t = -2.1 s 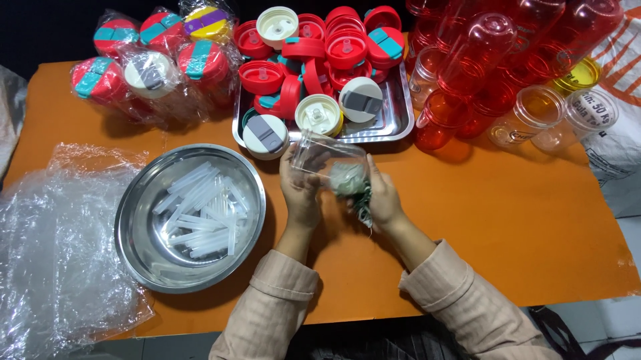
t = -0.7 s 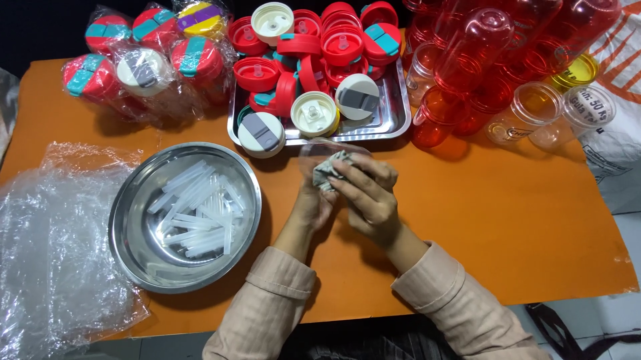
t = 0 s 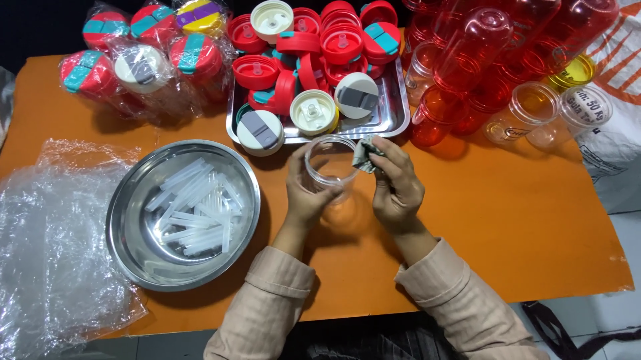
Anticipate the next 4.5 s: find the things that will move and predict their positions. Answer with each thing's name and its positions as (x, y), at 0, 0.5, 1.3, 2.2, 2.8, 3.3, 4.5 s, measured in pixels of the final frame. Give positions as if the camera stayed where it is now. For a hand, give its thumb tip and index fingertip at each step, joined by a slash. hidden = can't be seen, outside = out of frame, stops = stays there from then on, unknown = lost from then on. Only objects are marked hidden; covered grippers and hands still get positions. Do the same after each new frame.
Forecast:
clear plastic cup: (330, 168) (331, 170) (351, 182) (323, 168) (328, 182) (349, 164) (342, 166)
green and white patterned cloth: (365, 156) (352, 155) (368, 148) (336, 178) (354, 173) (382, 146) (362, 155)
left hand: (344, 188)/(309, 143) (347, 185)/(317, 141) (337, 185)/(340, 163) (288, 155)/(313, 153) (298, 159)/(325, 164) (327, 171)/(339, 149) (363, 182)/(319, 135)
right hand: (378, 165)/(371, 158) (365, 161)/(356, 158) (384, 159)/(371, 150) (348, 190)/(339, 187) (369, 180)/(354, 177) (390, 158)/(383, 148) (378, 164)/(362, 160)

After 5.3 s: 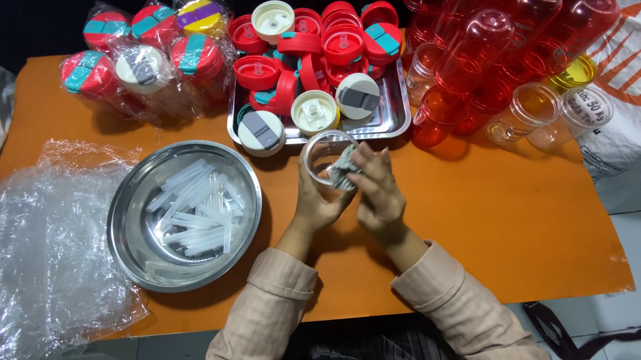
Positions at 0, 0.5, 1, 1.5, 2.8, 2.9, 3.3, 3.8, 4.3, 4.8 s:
clear plastic cup: (330, 164) (336, 169) (309, 164) (298, 160) (309, 172) (319, 162) stops
green and white patterned cloth: (345, 168) (335, 179) (314, 194) (318, 173) (342, 184) (336, 183) (346, 193) stops
left hand: (362, 181)/(318, 138) (366, 197)/(340, 155) (285, 164)/(336, 152) (257, 161)/(296, 133) (340, 183)/(275, 161) (339, 188)/(257, 169) (248, 216)/(200, 196) (221, 239)/(209, 222) (203, 226)/(184, 207) (245, 191)/(258, 188)
right hand: (366, 180)/(344, 174) (358, 196)/(336, 189) (328, 210)/(311, 209) (329, 199)/(320, 183) (356, 167)/(348, 165) (355, 169)/(348, 165) (261, 215)/(253, 210) (231, 231)/(220, 213) (214, 209)/(201, 203) (279, 206)/(263, 204)

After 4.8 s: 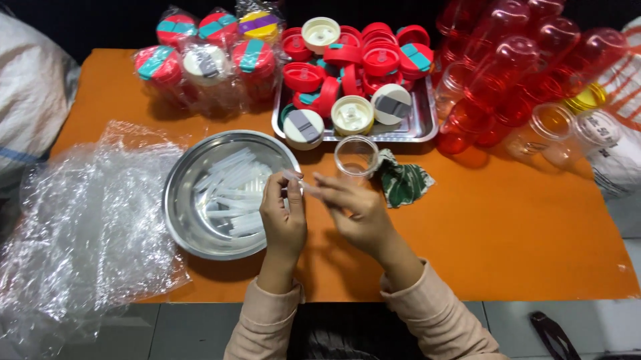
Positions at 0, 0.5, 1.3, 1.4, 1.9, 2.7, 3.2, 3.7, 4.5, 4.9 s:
green and white patterned cloth: (404, 181) (393, 178) (419, 170) (412, 170) (411, 156) (430, 176) (399, 155) (395, 148) (393, 160) (409, 155)
translucent plastic straw: (303, 185) (334, 142) (389, 164) (372, 162) (395, 181) (366, 157) (382, 147) (387, 146) (392, 153) (396, 168)
left hand: (290, 180)/(299, 179) (343, 151)/(339, 143) (401, 166)/(397, 169) (385, 164)/(385, 170) (401, 182)/(395, 184) (367, 169)/(369, 155) (380, 160)/(376, 149) (379, 160)/(383, 170) (381, 164)/(384, 172) (386, 170)/(386, 178)
right hand: (320, 195)/(308, 191) (385, 176)/(392, 154) (409, 165)/(415, 159) (421, 158)/(421, 157) (419, 158)/(415, 172) (414, 164)/(424, 158) (397, 158)/(386, 137) (393, 153)/(402, 120) (386, 157)/(391, 143) (406, 148)/(403, 136)

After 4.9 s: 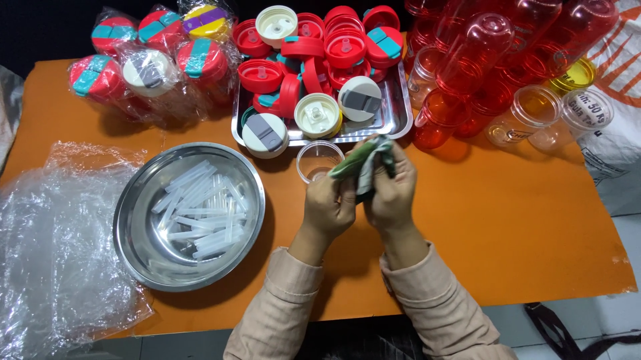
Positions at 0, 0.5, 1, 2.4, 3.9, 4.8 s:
green and white patterned cloth: (366, 163) (372, 164) (351, 175) (370, 165) (350, 172) (354, 178)
translucent plastic straw: (358, 174) (333, 174) (308, 175) (356, 181) (356, 156) (318, 158)
left hand: (348, 177)/(350, 185) (347, 178)/(346, 198) (315, 166)/(316, 167) (348, 174)/(344, 192) (343, 171)/(339, 174) (324, 157)/(321, 153)
right hand: (366, 153)/(363, 139) (380, 151)/(376, 139) (335, 169)/(338, 159) (384, 143)/(371, 144) (343, 161)/(340, 159) (352, 157)/(344, 156)

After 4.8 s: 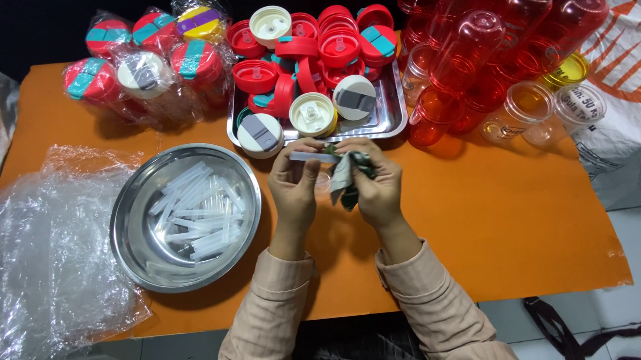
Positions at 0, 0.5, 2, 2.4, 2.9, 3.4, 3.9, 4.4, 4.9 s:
green and white patterned cloth: (350, 176) (351, 175) (361, 169) (388, 140) (356, 167) (383, 153) (357, 179) (358, 180) (370, 183)
translucent plastic straw: (314, 157) hidden hidden (296, 140) (346, 165) (386, 186) (371, 193) (354, 201) (354, 201)
left hand: (318, 155)/(316, 152) (342, 173)/(345, 171) (338, 167)/(341, 170) (279, 163)/(304, 179) (350, 175)/(344, 190) (389, 198)/(374, 211) (366, 203)/(355, 215) (373, 228)/(354, 248) (293, 116)/(306, 130)
right hand: (346, 155)/(339, 154) (344, 159)/(331, 153) (381, 141)/(358, 160) (416, 129)/(392, 121) (355, 149)/(345, 159) (380, 141)/(379, 142) (370, 190)/(361, 161) (368, 160)/(356, 150) (345, 140)/(332, 121)

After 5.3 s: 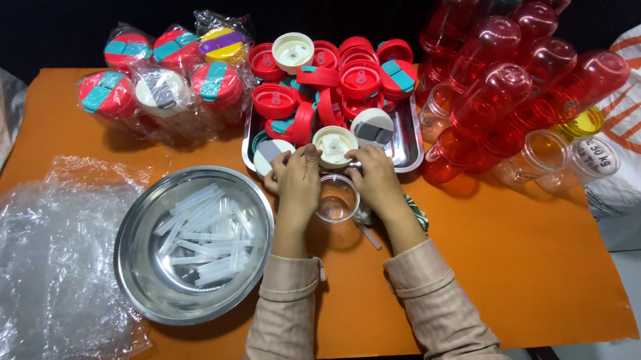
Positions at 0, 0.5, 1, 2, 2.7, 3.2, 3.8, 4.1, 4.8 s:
green and white patterned cloth: (386, 216) (386, 216) (388, 223) (379, 201) (397, 207) (391, 218) (370, 211) (362, 218) (378, 212)
white lid with gray flip tab: (335, 146) (369, 149) (333, 186) (355, 186) (329, 186) (375, 198) (349, 204) (344, 201) (365, 211)
left hand: (307, 142)/(321, 151) (339, 179)/(314, 134) (315, 170)/(321, 165) (329, 169)/(347, 159) (280, 174)/(312, 146) (354, 193)/(359, 160) (305, 184)/(350, 159) (298, 184)/(343, 155) (343, 187)/(376, 167)
right hand: (349, 171)/(345, 157) (389, 176)/(387, 159) (376, 220)/(376, 190) (402, 227)/(398, 182) (392, 210)/(390, 189) (376, 241)/(370, 209) (356, 220)/(359, 199) (350, 239)/(348, 217) (378, 228)/(375, 191)

